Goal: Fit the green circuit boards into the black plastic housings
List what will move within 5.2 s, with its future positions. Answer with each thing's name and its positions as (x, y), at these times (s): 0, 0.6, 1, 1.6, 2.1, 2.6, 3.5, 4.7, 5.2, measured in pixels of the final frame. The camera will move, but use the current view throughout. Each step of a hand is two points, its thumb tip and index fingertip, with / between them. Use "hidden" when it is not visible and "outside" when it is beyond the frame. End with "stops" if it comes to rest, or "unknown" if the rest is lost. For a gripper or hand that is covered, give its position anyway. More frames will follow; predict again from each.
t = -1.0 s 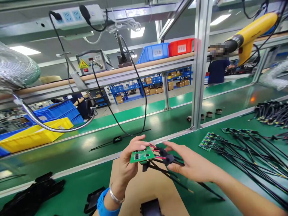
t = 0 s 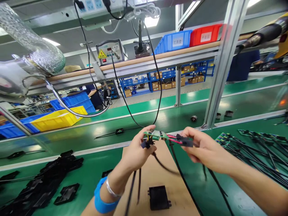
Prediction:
black plastic housing: (159, 197) (159, 197) (159, 197) (159, 197) (159, 197) (159, 197) (159, 197) (155, 180) (158, 182)
green circuit board with black cables: (157, 135) (151, 142) (170, 163) (175, 176) (178, 189) (181, 194) (152, 166) (148, 163) (149, 163)
green circuit board with black cables: (156, 136) (155, 157) (173, 182) (176, 193) hidden hidden (167, 194) stops
green circuit board with black cables: (154, 137) (158, 171) (177, 197) (179, 202) hidden hidden (180, 210) stops
green circuit board with black cables: (153, 138) (160, 186) (182, 215) (182, 213) outside (184, 213) (180, 208) hidden hidden
left hand: (158, 148)/(155, 129) (147, 188)/(148, 185) outside outside/(173, 210) outside/(176, 205) outside/(175, 210) (147, 187)/(148, 189) (151, 181)/(151, 168) (150, 183)/(152, 168)
right hand: (178, 145)/(184, 145) (185, 165)/(190, 167) (174, 175)/(169, 167) (180, 193)/(182, 190) (192, 208)/(179, 202) (187, 204)/(182, 205) (162, 175)/(169, 179) (159, 170)/(156, 171) (162, 173)/(159, 174)

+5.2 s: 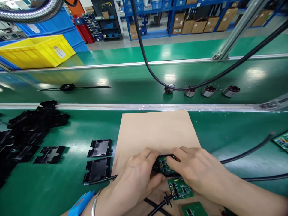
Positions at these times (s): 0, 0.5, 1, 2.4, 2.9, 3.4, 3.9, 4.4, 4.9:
black plastic housing: (166, 167) (165, 166) (164, 165) (161, 164) (163, 164) (169, 166) (169, 163) (168, 164) (171, 164)
left hand: (158, 176)/(164, 156) (159, 177)/(163, 156) (159, 175)/(162, 157) (148, 168)/(154, 167) (148, 166)/(157, 162) (154, 167)/(162, 163) (158, 179)/(169, 172) (161, 180)/(171, 169) (164, 176)/(175, 161)
right hand: (179, 166)/(176, 169) (177, 160)/(174, 167) (177, 161)/(173, 166) (165, 173)/(166, 174) (168, 169)/(164, 168) (185, 168)/(177, 161) (187, 165)/(192, 176) (182, 161)/(193, 174) (182, 160)/(192, 174)

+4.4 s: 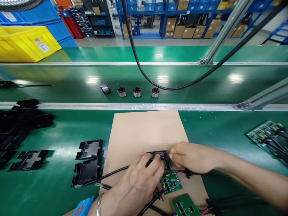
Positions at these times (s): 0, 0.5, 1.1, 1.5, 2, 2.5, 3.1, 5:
black plastic housing: (160, 161) (165, 156) (160, 159) (161, 160) (161, 160) (149, 167) (162, 183) (130, 77)
green circuit board with black cables: (160, 160) (165, 155) (160, 158) (159, 159) (159, 159) (149, 166) (162, 182) (130, 77)
green circuit board with black cables: (171, 182) (171, 182) (171, 182) (171, 182) (171, 182) (171, 182) (171, 182) (173, 192)
left hand: (153, 177)/(162, 166) (155, 173)/(166, 158) (156, 173)/(162, 165) (159, 162)/(167, 160) (153, 170)/(165, 157) (148, 169)/(152, 156) (119, 179)/(122, 179) unknown
right hand: (173, 157)/(182, 168) (172, 157)/(181, 169) (175, 160)/(171, 168) (177, 162)/(172, 170) (176, 162)/(170, 168) (158, 162)/(151, 155) (194, 168)/(192, 169) (185, 187)/(180, 187)

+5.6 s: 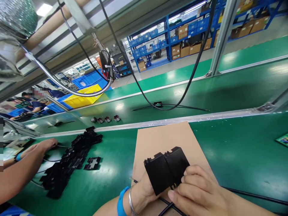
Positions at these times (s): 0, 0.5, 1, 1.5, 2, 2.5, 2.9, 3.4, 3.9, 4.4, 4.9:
black plastic housing: hidden (170, 166) (167, 166) (167, 166) (163, 164) (169, 171) (170, 171) (171, 172) (167, 172) stops
green circuit board with black cables: (186, 190) (186, 189) (181, 182) (164, 162) (164, 163) (171, 171) (172, 171) (172, 172) (168, 172) stops
right hand: (186, 199)/(171, 196) (191, 162)/(192, 165) (196, 179)/(200, 189) (175, 164)/(172, 164) (173, 166)/(172, 167) (178, 168)/(181, 173) (175, 167)/(181, 172) (177, 170)/(178, 172) (176, 170)/(181, 176) (183, 177)/(179, 177) (183, 179)/(177, 180)

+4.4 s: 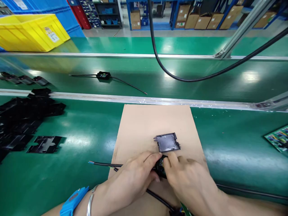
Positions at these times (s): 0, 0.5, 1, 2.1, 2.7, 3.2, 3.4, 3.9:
black plastic housing: (162, 166) (164, 167) (167, 165) (166, 166) (174, 167) stops
green circuit board with black cables: (162, 166) (163, 165) (167, 164) hidden (175, 167) (173, 165) (173, 166) (174, 163)
left hand: (149, 173)/(164, 156) (151, 172)/(161, 162) (150, 158)/(157, 163) (152, 167)/(156, 171) (158, 181)/(170, 172) (167, 187)/(170, 174) (168, 186)/(170, 174) (164, 182)/(178, 167)
right hand: (175, 169)/(171, 168) (176, 171)/(170, 173) (170, 167)/(170, 173) (157, 185)/(158, 182) (196, 170)/(190, 174) (190, 167)/(198, 178) (189, 167)/(197, 178) (189, 165)/(193, 175)

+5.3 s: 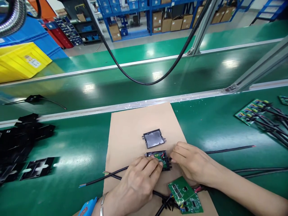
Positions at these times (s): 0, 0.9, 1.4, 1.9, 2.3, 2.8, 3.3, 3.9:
black plastic housing: (158, 161) (157, 178) hidden (137, 79) (111, 74) stops
green circuit board with black cables: (158, 160) (156, 178) hidden (138, 80) (111, 74) stops
green circuit board with black cables: (181, 190) (181, 190) (181, 190) (181, 190) (181, 188) (168, 173) (161, 163) (152, 161)
green circuit board with black cables: (191, 205) (191, 205) (191, 205) (191, 205) (194, 206) outside stops
left hand: (149, 175)/(163, 165) (148, 174)/(153, 149) (146, 175)/(152, 154) (133, 91)/(131, 78) (143, 131)/(144, 121) (158, 172)/(163, 162) (169, 188)/(164, 159) (156, 164)/(158, 170)
right hand: (176, 158)/(172, 164) (160, 162)/(158, 162) (159, 160)/(156, 158) (198, 142)/(193, 136) (195, 191)/(193, 188) (181, 179)/(170, 176) (182, 166)/(176, 169) (161, 161)/(157, 157)

